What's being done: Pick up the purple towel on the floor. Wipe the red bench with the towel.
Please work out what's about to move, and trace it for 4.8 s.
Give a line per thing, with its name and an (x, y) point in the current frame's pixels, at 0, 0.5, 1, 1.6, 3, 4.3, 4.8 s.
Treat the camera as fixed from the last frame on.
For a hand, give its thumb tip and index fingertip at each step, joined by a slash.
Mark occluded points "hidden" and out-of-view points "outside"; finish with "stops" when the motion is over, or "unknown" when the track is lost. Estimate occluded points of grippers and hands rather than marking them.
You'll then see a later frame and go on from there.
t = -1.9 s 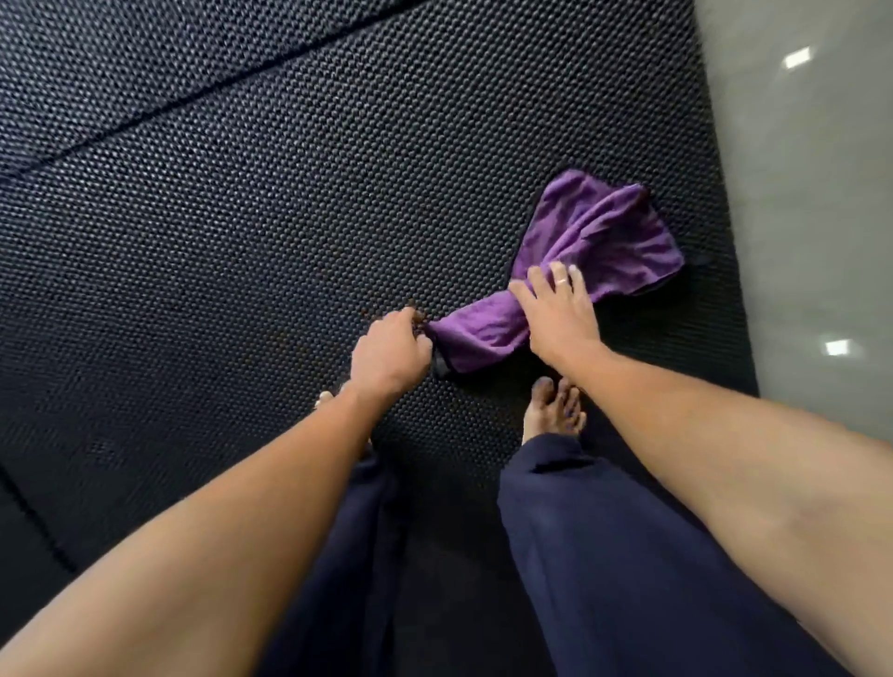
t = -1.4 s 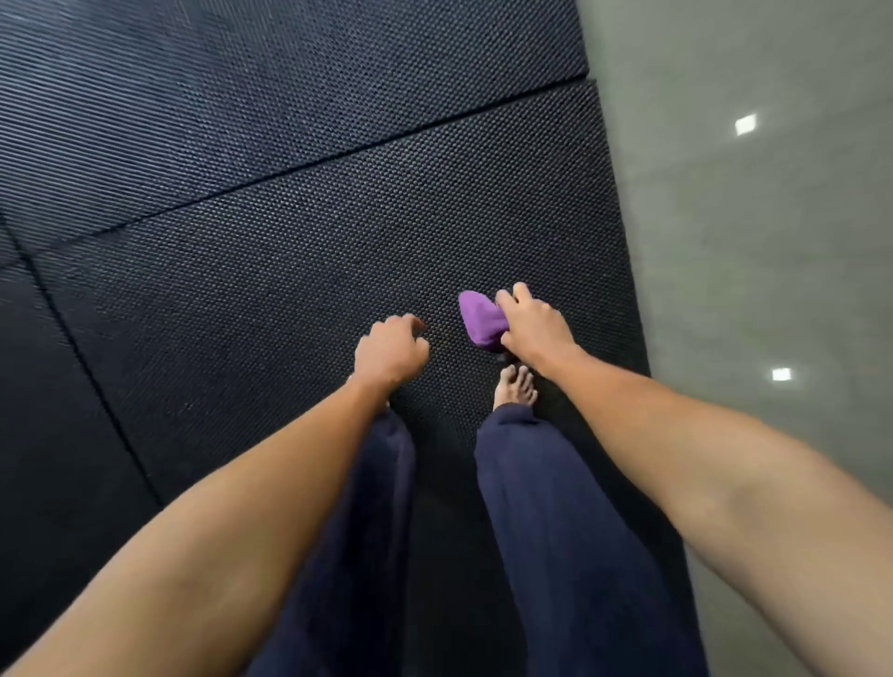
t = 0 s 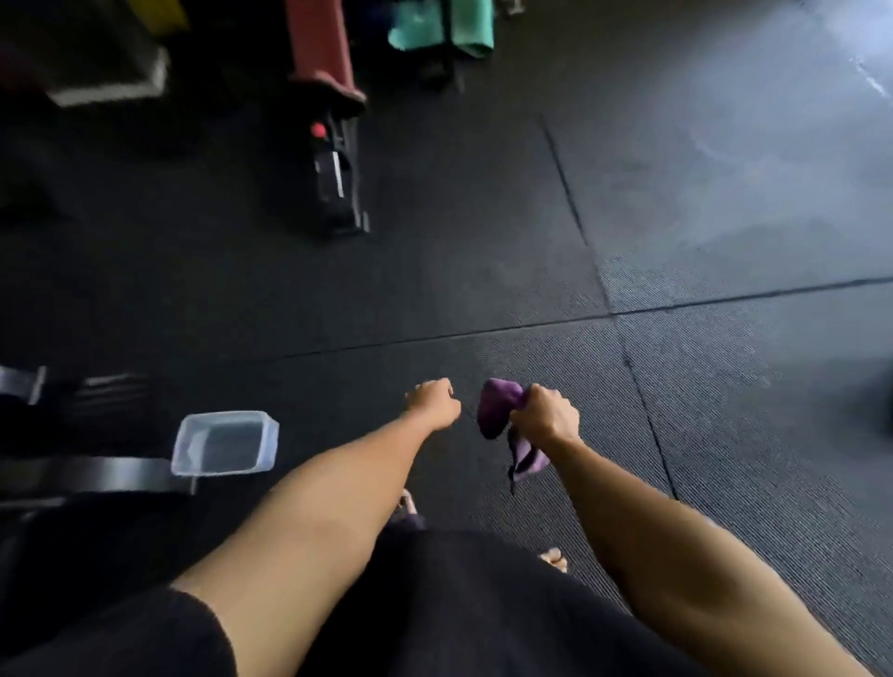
purple towel: (508, 416) (348, 328) (265, 229) (201, 140) outside outside outside
left hand: (445, 401)/(444, 395) (303, 353)/(304, 352) (228, 264)/(230, 268) (155, 174)/(162, 180) outside outside outside
right hand: (508, 413)/(520, 404) (356, 321)/(366, 313) (274, 222)/(278, 220) (204, 134)/(212, 133) outside outside outside

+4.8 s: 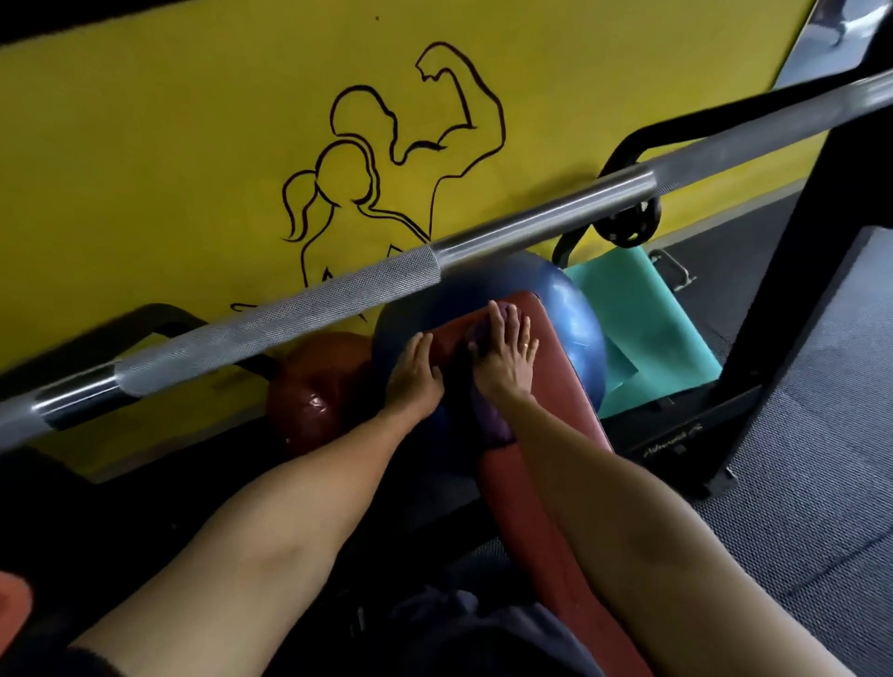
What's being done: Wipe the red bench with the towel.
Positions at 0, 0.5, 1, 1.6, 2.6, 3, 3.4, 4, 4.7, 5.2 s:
purple towel: (486, 385) (493, 355) (482, 343) (476, 350) (548, 364) (537, 313) (564, 356) (568, 360) (511, 384) (518, 401)
left hand: (432, 367)/(425, 336) (435, 355)/(424, 331) (446, 349)/(436, 328) (438, 338)/(436, 331) (487, 335)/(485, 308) (489, 337)/(485, 307) (490, 335)/(486, 305) (489, 334)/(487, 306) (477, 359)/(495, 340) (483, 373)/(506, 356)
right hand: (472, 342)/(490, 305) (487, 333)/(501, 295) (454, 319)/(457, 295) (472, 324)/(466, 308) (521, 382)/(541, 356) (522, 326)/(546, 307) (544, 345)/(562, 343) (539, 358)/(552, 356) (475, 403)/(494, 391) (476, 423)/(502, 411)

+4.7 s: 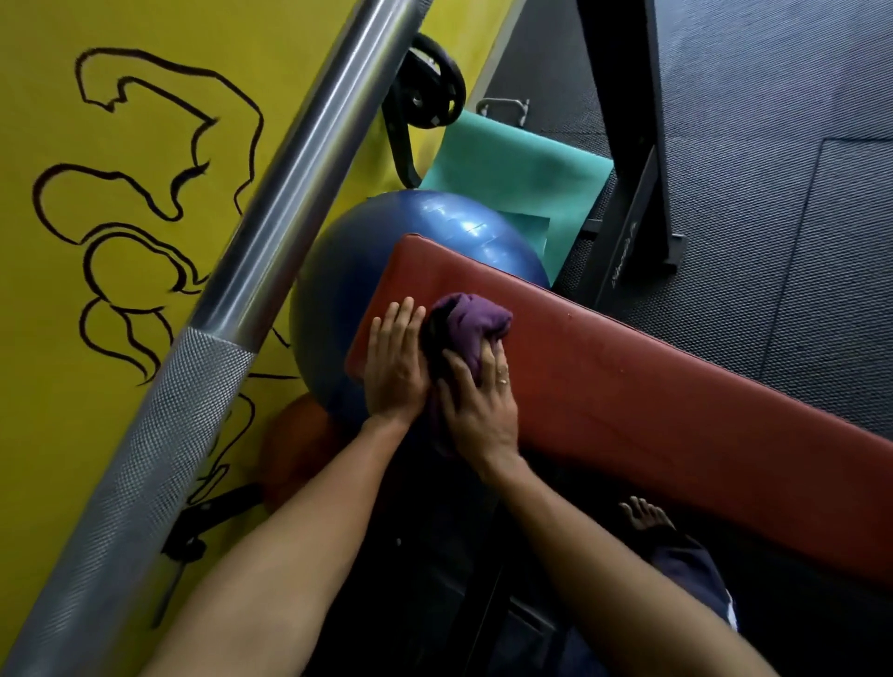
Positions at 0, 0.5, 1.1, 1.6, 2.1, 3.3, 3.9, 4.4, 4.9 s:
purple towel: (463, 336) (483, 346) (502, 360) (496, 345) (506, 310) (597, 324) (595, 320) (610, 339) (627, 364)
left hand: (414, 342)/(414, 310) (430, 348)/(437, 315) (447, 355)/(456, 322) (452, 360)/(449, 326) (447, 354)/(454, 323) (533, 325)/(538, 291) (533, 326)/(536, 291) (531, 330)/(536, 292) (555, 342)/(564, 306)
right hand: (448, 381)/(454, 355) (464, 397)/(476, 366) (486, 429)/(505, 381) (471, 424)/(496, 365) (476, 337)/(493, 310) (560, 302)/(569, 291) (567, 298)/(567, 291) (568, 325)/(585, 308) (598, 351)/(613, 328)

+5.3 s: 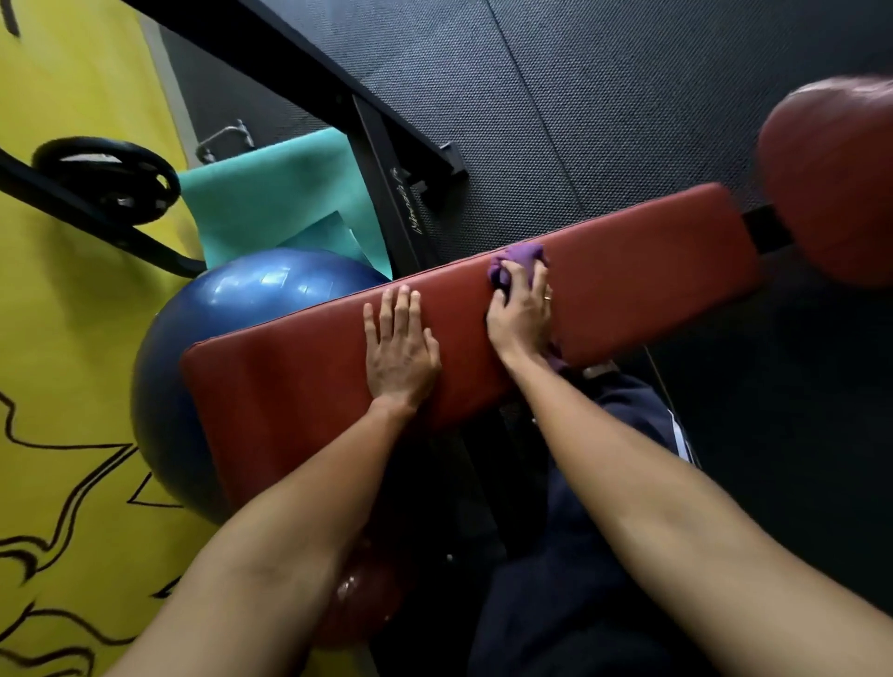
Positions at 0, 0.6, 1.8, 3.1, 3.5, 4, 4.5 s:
purple towel: (519, 286) (529, 320) (622, 344) (539, 293) (528, 259) (525, 246) (543, 242)
left hand: (425, 334)/(409, 294) (433, 340)/(427, 303) (470, 347)/(464, 311) (472, 283)/(454, 256) stops
right hand: (495, 299)/(499, 271) (496, 337)/(501, 309) (575, 345)/(603, 335) (528, 312)/(518, 271) (469, 263)/(470, 243) (470, 244)/(470, 244) (510, 230)/(523, 222)

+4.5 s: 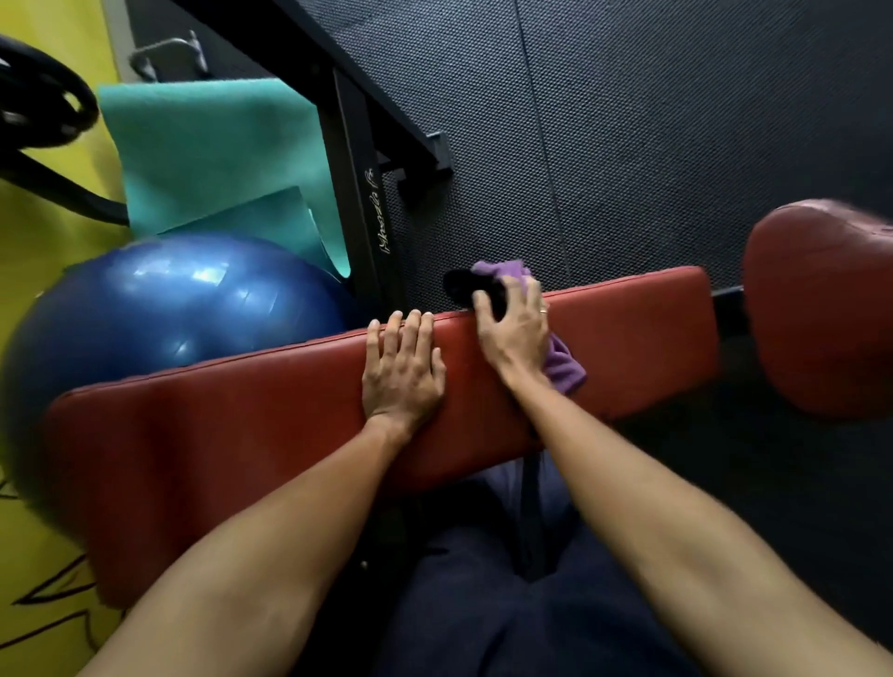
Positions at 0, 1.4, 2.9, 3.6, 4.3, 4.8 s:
purple towel: (519, 315) (519, 338) (582, 379) (603, 404) (591, 416) (610, 404)
left hand: (433, 351)/(419, 316) (438, 353)/(431, 317) (507, 345)/(500, 303) (537, 337)/(532, 297) stops
right hand: (486, 297)/(502, 285) (487, 342)/(508, 305) (535, 384)/(572, 363) (566, 395)/(605, 387) (574, 404)/(607, 415) (589, 396)/(618, 406)

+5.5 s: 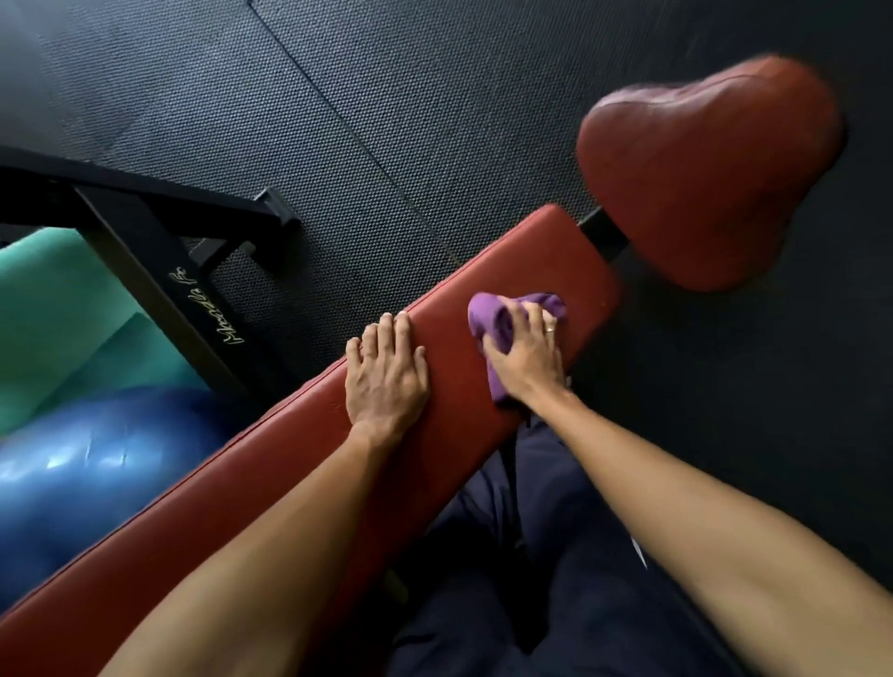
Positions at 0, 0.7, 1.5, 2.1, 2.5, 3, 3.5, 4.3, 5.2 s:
purple towel: (502, 327) (452, 272) (453, 280) (514, 276) (521, 310) (523, 324) (539, 347) (582, 322) (524, 278)
left hand: (415, 352)/(393, 321) (417, 352)/(395, 321) (416, 351)/(394, 318) (417, 348)/(394, 315) (463, 305)/(447, 279) (467, 305)/(449, 271) (490, 298)/(464, 267) (504, 294)/(471, 258) (493, 289)/(471, 260)
right hand: (482, 329)/(498, 297) (416, 290)/(428, 266) (428, 268)/(440, 255) (494, 280)/(514, 255) (510, 321)/(522, 289) (515, 334)/(527, 304) (518, 366)/(541, 332) (566, 317)/(605, 315) (514, 310)/(521, 261)

